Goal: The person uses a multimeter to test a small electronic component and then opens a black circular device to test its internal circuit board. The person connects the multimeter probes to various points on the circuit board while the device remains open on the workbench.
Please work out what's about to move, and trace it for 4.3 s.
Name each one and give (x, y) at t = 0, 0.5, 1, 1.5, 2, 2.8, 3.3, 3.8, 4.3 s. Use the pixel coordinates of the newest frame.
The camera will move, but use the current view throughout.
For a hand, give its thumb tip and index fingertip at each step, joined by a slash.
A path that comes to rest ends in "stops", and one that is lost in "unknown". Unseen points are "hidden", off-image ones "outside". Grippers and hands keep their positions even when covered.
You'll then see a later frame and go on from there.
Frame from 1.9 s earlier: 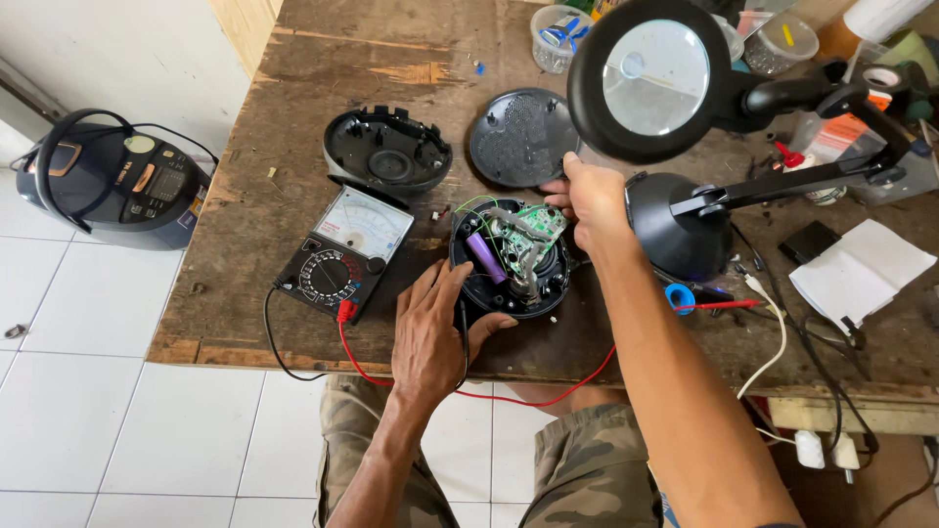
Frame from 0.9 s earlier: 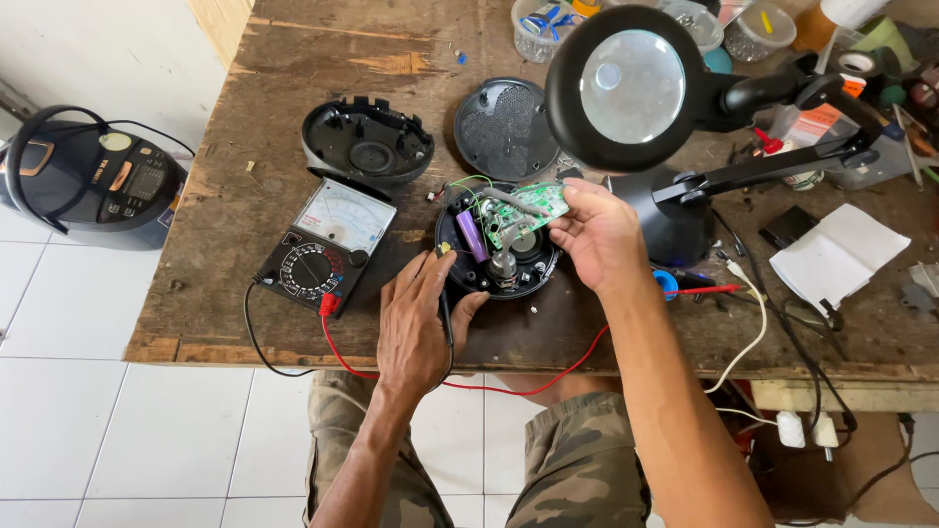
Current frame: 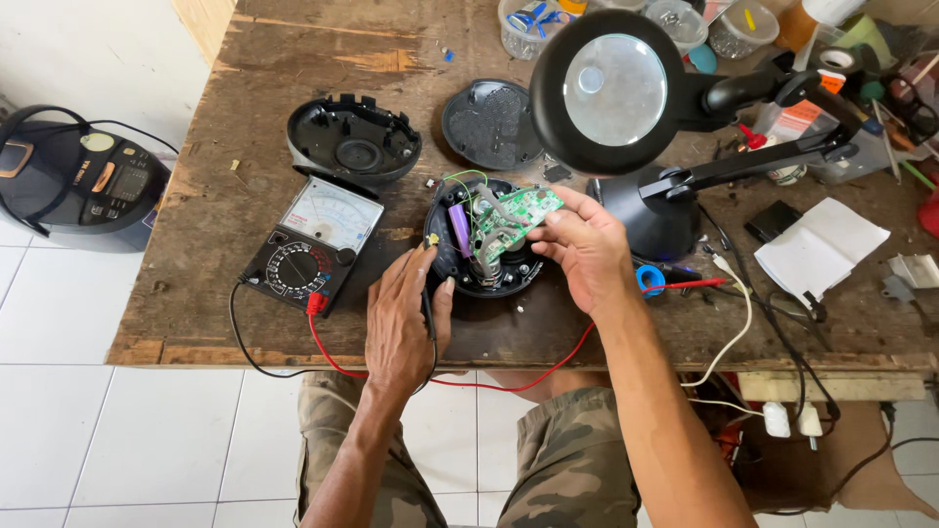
green circuit board: (514, 217) (509, 235) (506, 246) (538, 241) (536, 243) (535, 237) (486, 206) stops
black multimeter probe: (428, 308) (425, 316) (460, 336) (469, 328) (455, 329) (443, 316) (436, 305) (435, 311) (439, 315)
left hand: (452, 291)/(438, 258) (440, 286)/(434, 260) (479, 305)/(482, 283) (483, 301)/(480, 279) (471, 305)/(472, 280) (469, 300)/(442, 257) (452, 290)/(451, 267) (461, 292)/(450, 274) (462, 292)/(459, 266)
right hand: (550, 223)/(552, 199) (545, 252)/(551, 231) (534, 278)/(548, 253) (565, 267)/(577, 243) (568, 267)/(574, 242) (561, 247)/(576, 227) (566, 271)/(576, 247) (538, 299)/(556, 275) (550, 291)/(557, 277)

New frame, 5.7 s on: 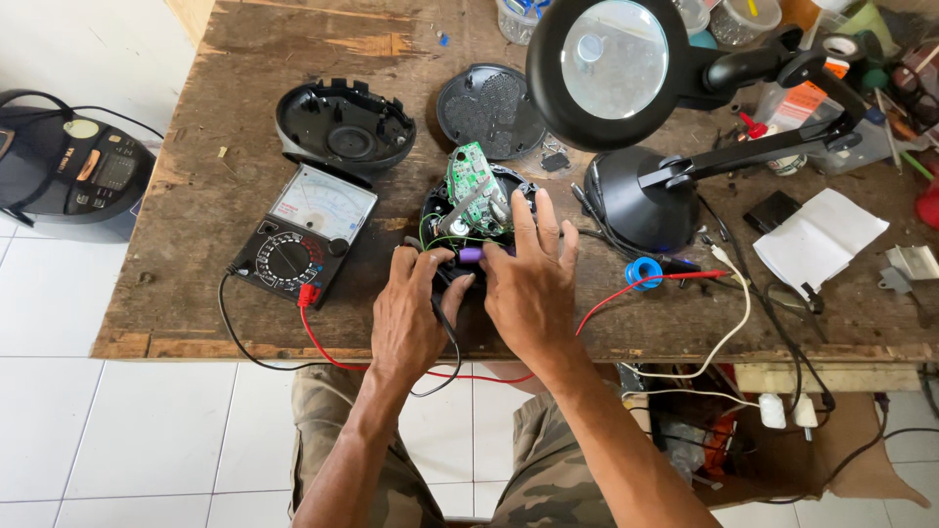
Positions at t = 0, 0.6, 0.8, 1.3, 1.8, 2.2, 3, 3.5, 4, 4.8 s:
green circuit board: (474, 186) (474, 186) (474, 186) (474, 186) (476, 183) (470, 181) (476, 253) (492, 186) (514, 206) (507, 225)
black multimeter probe: (439, 308) (436, 306) (437, 305) (434, 304) (435, 306) (435, 306) (434, 305) (429, 298) (422, 301) (465, 304)
left hand: (470, 284)/(452, 263) (466, 281)/(452, 262) (466, 281)/(453, 260) (463, 279)/(448, 253) (466, 281)/(452, 255) (466, 281)/(455, 254) (461, 283)/(447, 249) (458, 276)/(440, 240) (445, 269)/(418, 237) (473, 296)/(448, 256)
right hand: (485, 270)/(490, 258) (534, 266)/(531, 250) (553, 275)/(551, 257) (537, 266)/(544, 243) (499, 201)/(513, 212) (500, 219)/(506, 212) (507, 269)/(509, 253) (510, 227)/(510, 219) (523, 223)/(534, 209) (496, 253)/(507, 246)

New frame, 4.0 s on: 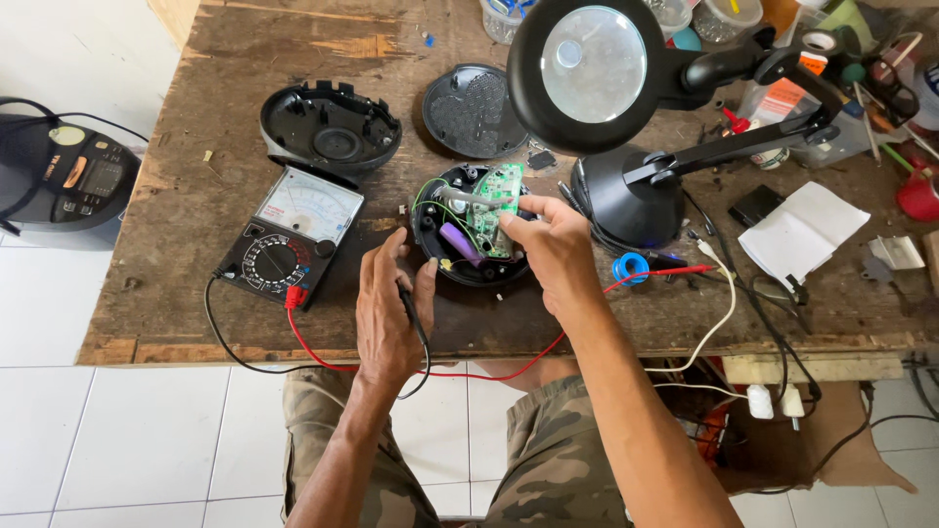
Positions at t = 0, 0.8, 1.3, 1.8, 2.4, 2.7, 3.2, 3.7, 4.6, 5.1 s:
round black speaker housing with purple battery: (471, 229) (454, 218) (473, 225) (474, 226) (472, 218) (476, 215) (471, 217) (476, 220) (470, 228) (472, 227)
green circuit board: (494, 207) (485, 225) (493, 230) (493, 233) (509, 230) (511, 232) (513, 236) (504, 237) (495, 242) (495, 244)
black multimeter probe: (408, 304) (453, 305) (424, 274) (415, 284) (468, 285) (464, 280) (471, 287) (461, 285) (462, 308) (460, 307)
black cable with small board and white connector: (555, 239) (555, 239) (555, 239) (555, 239) (555, 239) (555, 239) (555, 239) (555, 239) (535, 267) (535, 265)
left hand: (431, 271)/(403, 240) (461, 297)/(434, 258) (427, 279)/(436, 232) (423, 271)/(429, 232) (495, 274)/(480, 213) (510, 269)/(483, 217) (509, 271)/(483, 228) (507, 284)/(472, 228) (502, 279)/(468, 225) (499, 283)/(467, 228)
right hand: (508, 224)/(520, 210) (482, 254)/(494, 247) (511, 231)/(512, 241) (512, 246)/(511, 257) (520, 245)/(519, 256) (520, 257)/(519, 268) (532, 254)/(524, 263) (492, 332)/(492, 318) (533, 280)/(536, 264) (523, 292)/(526, 278)

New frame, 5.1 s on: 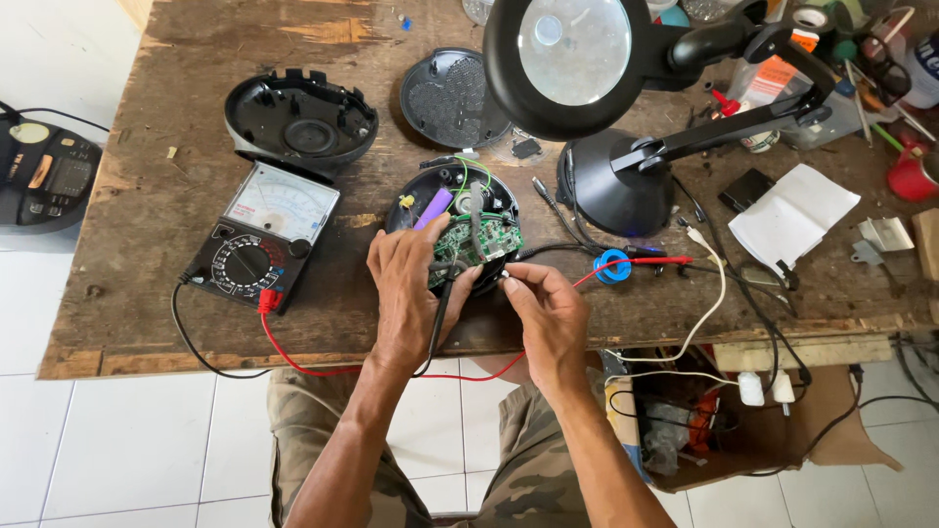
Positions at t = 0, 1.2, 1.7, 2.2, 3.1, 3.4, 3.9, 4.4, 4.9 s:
round black speaker housing with purple battery: (453, 221) (435, 222) stops
green circuit board: (477, 239) (453, 230) (458, 234) stops
black cable with small board and white connector: (514, 264) (514, 264) (486, 278) (478, 269) (475, 267) (482, 272) (477, 271) stops
left hand: (483, 279)/(448, 223) (466, 268)/(426, 216) (462, 268)/(426, 220) (460, 269)/(425, 220) (460, 270)/(429, 223) stops
right hand: (509, 287)/(511, 273) (539, 257)/(542, 248) (497, 266)/(497, 252) (489, 255)/(492, 251) (488, 261)/(491, 255) (494, 265)/(496, 253) (491, 258)/(494, 252) (490, 259)/(493, 258) (488, 260)/(494, 264)

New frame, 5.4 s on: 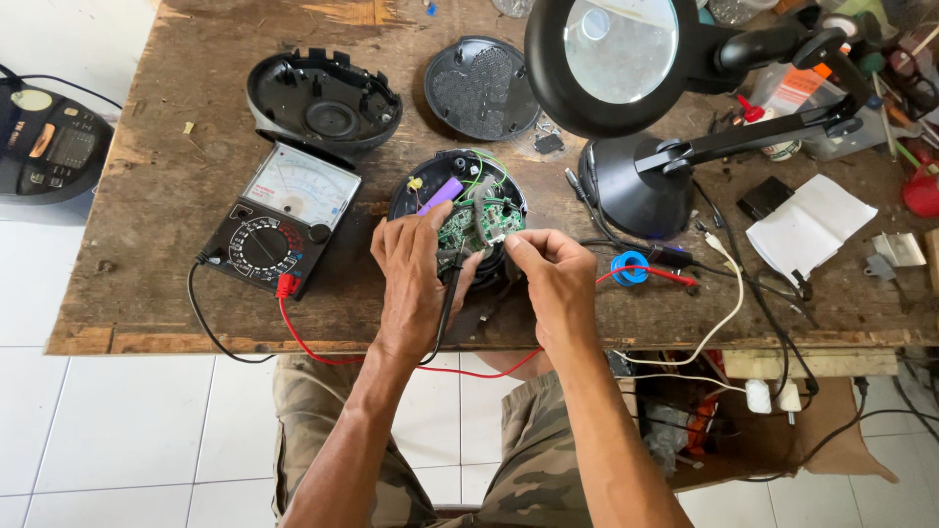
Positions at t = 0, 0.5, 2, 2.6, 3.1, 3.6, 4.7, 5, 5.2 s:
right hand: (514, 247)/(511, 245) (518, 239)/(521, 253) (513, 254)/(511, 245) (512, 259)/(512, 254) (515, 258)/(514, 253) (502, 262)/(507, 250) (514, 261)/(512, 257) (513, 264)/(512, 248) (527, 261)/(524, 241)

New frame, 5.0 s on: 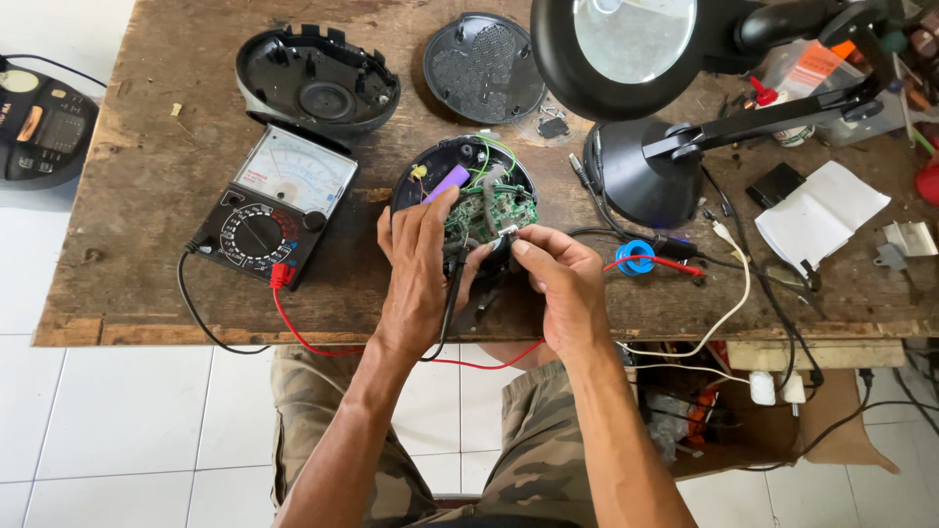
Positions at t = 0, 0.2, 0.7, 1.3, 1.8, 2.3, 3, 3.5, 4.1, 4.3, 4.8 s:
black multimeter probe: (453, 286) (450, 284) (436, 289) (456, 317) (401, 335) (443, 405) (426, 278) (439, 286) (440, 273) stops
red multimeter probe: (678, 265) (678, 265) (678, 265) (678, 265) (678, 265) (678, 265) (686, 270) (552, 238) (555, 246) stops
black cable with small board and white connector: (503, 257) (514, 255) (543, 253) stops
left hand: (496, 255)/(457, 197) (494, 248)/(452, 191) (470, 243)/(448, 196) (450, 293)/(412, 251) (417, 324)/(409, 276) (473, 383)/(477, 384) (461, 262)/(446, 236) (471, 271)/(459, 250) (469, 256)/(460, 241) stops
right hand: (517, 254)/(516, 237) (532, 252)/(528, 230) (544, 290)/(539, 275) (470, 364)/(475, 359) (489, 396)/(486, 378) (616, 362)/(622, 343) (673, 269)/(687, 271) (514, 247)/(539, 212) (514, 256)/(540, 221) stops

